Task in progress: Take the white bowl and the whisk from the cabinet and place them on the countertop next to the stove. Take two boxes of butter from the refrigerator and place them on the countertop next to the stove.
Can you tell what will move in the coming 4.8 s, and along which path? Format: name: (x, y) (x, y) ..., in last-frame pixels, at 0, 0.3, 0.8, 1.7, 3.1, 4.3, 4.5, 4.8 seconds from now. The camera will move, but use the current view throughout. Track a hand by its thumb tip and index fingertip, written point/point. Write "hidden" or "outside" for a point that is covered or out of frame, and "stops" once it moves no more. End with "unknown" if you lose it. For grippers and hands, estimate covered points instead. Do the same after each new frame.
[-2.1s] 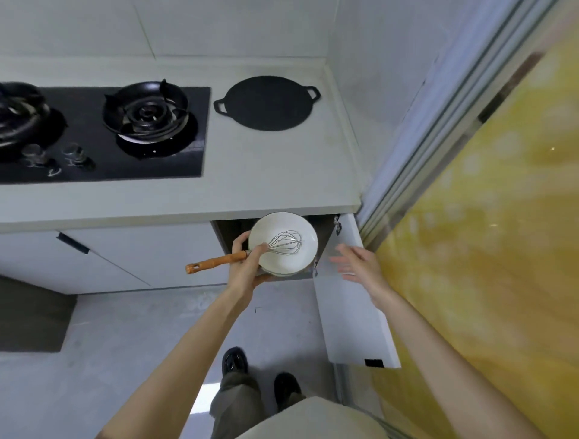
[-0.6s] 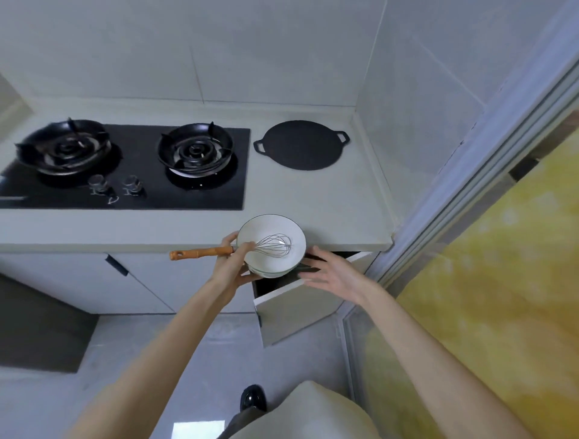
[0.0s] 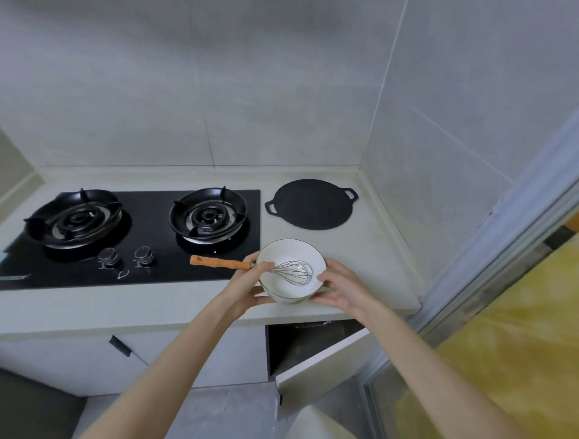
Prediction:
white bowl: (291, 270) (326, 243) (356, 227) (363, 220) hidden hidden hidden hidden
whisk with wooden handle: (253, 266) (296, 233) (334, 216) (345, 209) hidden hidden hidden hidden
left hand: (275, 266)/(273, 255) (312, 235)/(305, 230) (334, 224)/(339, 221) (345, 219)/(353, 213) outside unknown
right hand: (317, 280)/(311, 263) (346, 256)/(342, 244) (368, 241)/(371, 233) (370, 237)/(373, 229) (6, 358)/outside unknown

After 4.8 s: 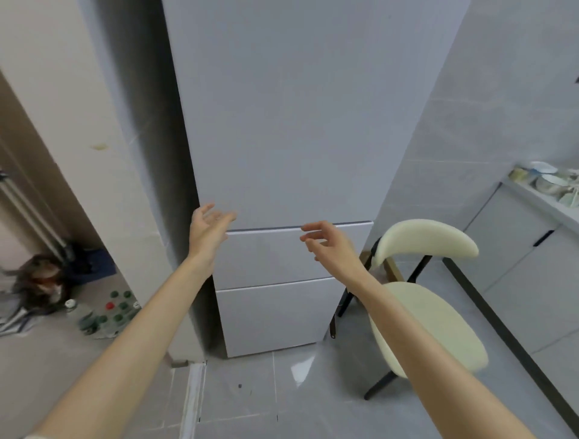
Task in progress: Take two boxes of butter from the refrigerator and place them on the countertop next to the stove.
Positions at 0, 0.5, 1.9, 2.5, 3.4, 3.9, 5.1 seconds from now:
refrigerator door: (299, 118) (300, 117) (338, 175) (476, 212) (533, 122) (574, 98) (574, 98)
small blue and gold butter box: hidden hidden hidden (540, 237) (540, 237) (540, 237) outside
left hand: (235, 213)/(216, 202) (225, 182)/(203, 176) (297, 309)/(263, 275) (444, 387)/(463, 351) outside outside outside
right hand: (309, 238)/(301, 228) (283, 195)/(275, 181) (338, 306)/(332, 270) (543, 399)/(539, 345) outside outside outside

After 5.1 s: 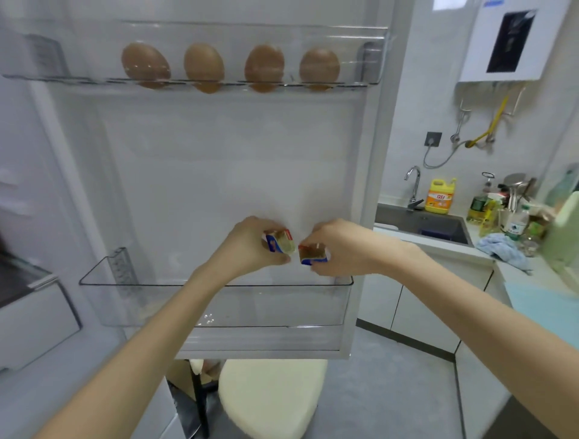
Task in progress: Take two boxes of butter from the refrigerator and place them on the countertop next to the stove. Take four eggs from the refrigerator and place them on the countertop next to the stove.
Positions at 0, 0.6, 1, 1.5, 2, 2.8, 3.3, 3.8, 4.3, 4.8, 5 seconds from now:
small blue and gold butter box: (279, 241) (442, 256) outside hidden hidden hidden hidden hidden hidden hidden hidden
small blue and gold butter box: (313, 254) (500, 266) outside hidden hidden hidden hidden hidden hidden hidden hidden
left hand: (288, 258)/(289, 239) (452, 277)/(445, 228) outside unknown
right hand: (312, 264)/(309, 258) (480, 277)/(470, 237) outside unknown

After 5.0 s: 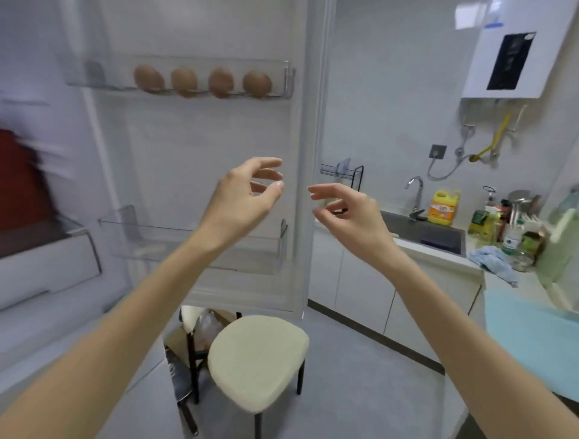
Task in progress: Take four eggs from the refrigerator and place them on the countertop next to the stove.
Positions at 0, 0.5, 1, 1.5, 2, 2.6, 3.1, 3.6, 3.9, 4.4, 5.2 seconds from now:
brown egg: (221, 82) (221, 82) (221, 82) (222, 79) (228, 14) (343, 27) outside hidden hidden hidden hidden
brown egg: (257, 84) (257, 84) (253, 80) (252, 77) (271, 9) (408, 41) outside hidden hidden hidden hidden
left hand: (281, 179)/(284, 157) (220, 5)/outside (226, 59)/(232, 63) (221, 86)/(230, 79) (234, 31)/(236, 3) (357, 53)/(364, 8) outside unknown
right hand: (314, 208)/(308, 189) (245, 28)/(236, 6) (244, 78)/(242, 77) (243, 86)/(246, 82) (261, 31)/outside (386, 71)/(411, 22) outside unknown

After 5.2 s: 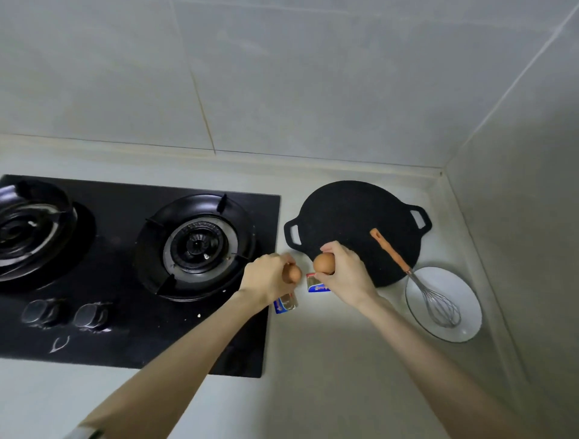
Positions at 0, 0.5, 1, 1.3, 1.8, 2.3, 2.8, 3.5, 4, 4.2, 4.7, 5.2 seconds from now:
brown egg: (325, 263) (304, 260) stops
left hand: (294, 281)/(294, 262) (297, 278)/(290, 265) (297, 284)/(290, 269) (297, 283)/(287, 261) (204, 272)/(200, 247) unknown
right hand: (315, 275)/(322, 249) (303, 270)/(295, 246) (304, 271)/(292, 249) (308, 264)/(296, 245) (229, 251)/(212, 230) outside unknown

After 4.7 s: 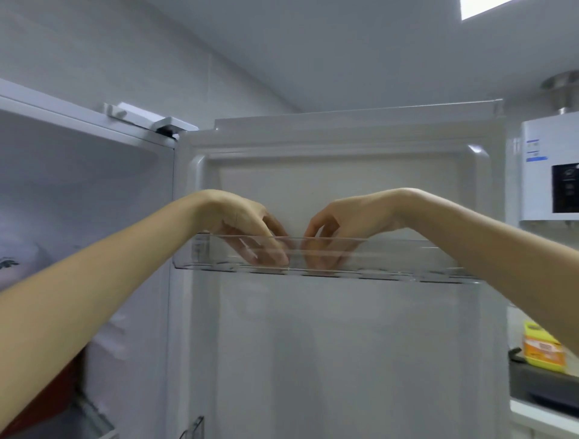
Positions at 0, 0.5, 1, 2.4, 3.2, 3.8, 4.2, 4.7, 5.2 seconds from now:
brown egg: (271, 254) (300, 216) (501, 192) hidden hidden hidden hidden hidden hidden
brown egg: (318, 254) (350, 211) outside hidden hidden hidden hidden hidden hidden
left hand: (285, 264)/(293, 251) (314, 232)/(316, 204) (546, 215)/(523, 166) unknown
right hand: (320, 263)/(307, 252) (344, 228)/(340, 199) (575, 245)/outside unknown

